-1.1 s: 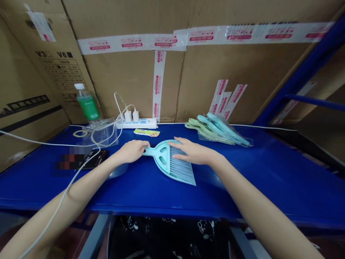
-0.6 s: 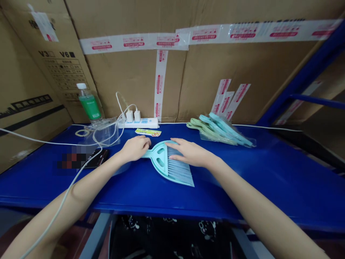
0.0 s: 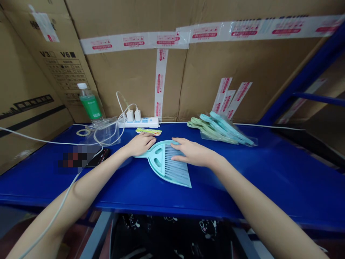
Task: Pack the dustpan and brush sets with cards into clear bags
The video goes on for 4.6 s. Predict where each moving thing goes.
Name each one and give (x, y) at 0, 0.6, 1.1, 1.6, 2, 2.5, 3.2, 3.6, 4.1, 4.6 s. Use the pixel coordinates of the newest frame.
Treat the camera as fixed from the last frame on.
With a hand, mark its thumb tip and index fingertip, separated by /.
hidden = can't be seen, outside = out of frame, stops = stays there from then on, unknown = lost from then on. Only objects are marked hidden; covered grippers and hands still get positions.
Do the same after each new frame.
yellow-green printed card: (148, 132) (148, 131) (151, 133) (160, 139) (156, 138) (156, 138) (160, 142) (162, 143) (165, 146) (167, 149)
left hand: (155, 141)/(156, 143) (157, 140)/(157, 137) (159, 142)/(160, 137) (165, 156)/(168, 148) (163, 153)/(166, 145) (162, 152)/(167, 144) (164, 157)/(167, 151) (167, 161)/(169, 155) (168, 163)/(169, 161) (167, 164)/(167, 166)
right hand: (171, 159)/(169, 147) (172, 150)/(164, 145) (177, 149)/(169, 145) (179, 148)/(172, 146) (179, 148)/(172, 146) (177, 148)/(170, 146) (181, 149)/(176, 148) (183, 148)/(178, 148) (181, 148)/(181, 149) (183, 149)/(183, 152)

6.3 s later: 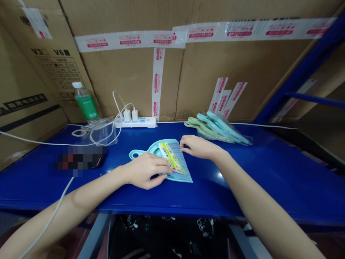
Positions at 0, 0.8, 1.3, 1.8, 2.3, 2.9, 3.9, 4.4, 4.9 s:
left hand: (167, 176)/(174, 177) (169, 180)/(175, 176) (169, 180)/(175, 176) (169, 180)/(174, 175) (168, 180)/(174, 175) (169, 179)/(174, 175) (170, 179)/(175, 173) (167, 182)/(170, 153) (167, 182)/(171, 157)

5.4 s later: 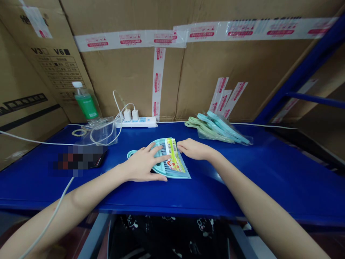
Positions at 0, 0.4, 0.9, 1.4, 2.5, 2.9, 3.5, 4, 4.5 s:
right hand: (177, 147)/(179, 156) (177, 146)/(180, 155) (179, 144)/(183, 150) (180, 143)/(182, 151) (181, 148)/(175, 154) (183, 145)/(175, 145) (181, 147)/(173, 150) (181, 148)/(171, 143) (181, 148)/(173, 149)

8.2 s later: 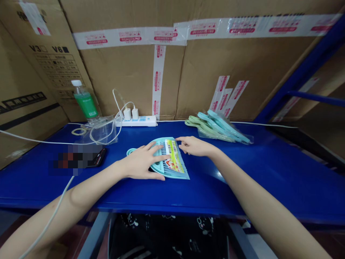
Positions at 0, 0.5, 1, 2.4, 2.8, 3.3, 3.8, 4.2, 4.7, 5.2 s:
right hand: (180, 146)/(173, 141) (179, 146)/(172, 142) (178, 147)/(171, 144) (178, 149)/(169, 141) (178, 149)/(170, 141) (178, 150)/(172, 145) (177, 150)/(171, 147) stops

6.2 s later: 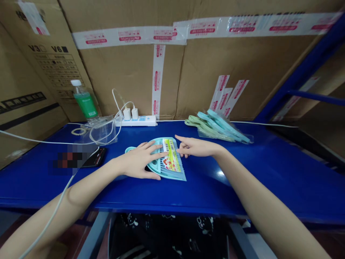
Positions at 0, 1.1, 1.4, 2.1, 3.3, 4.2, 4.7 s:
right hand: (175, 152)/(172, 135) (175, 151)/(167, 141) (175, 151)/(167, 142) (173, 153)/(164, 144) stops

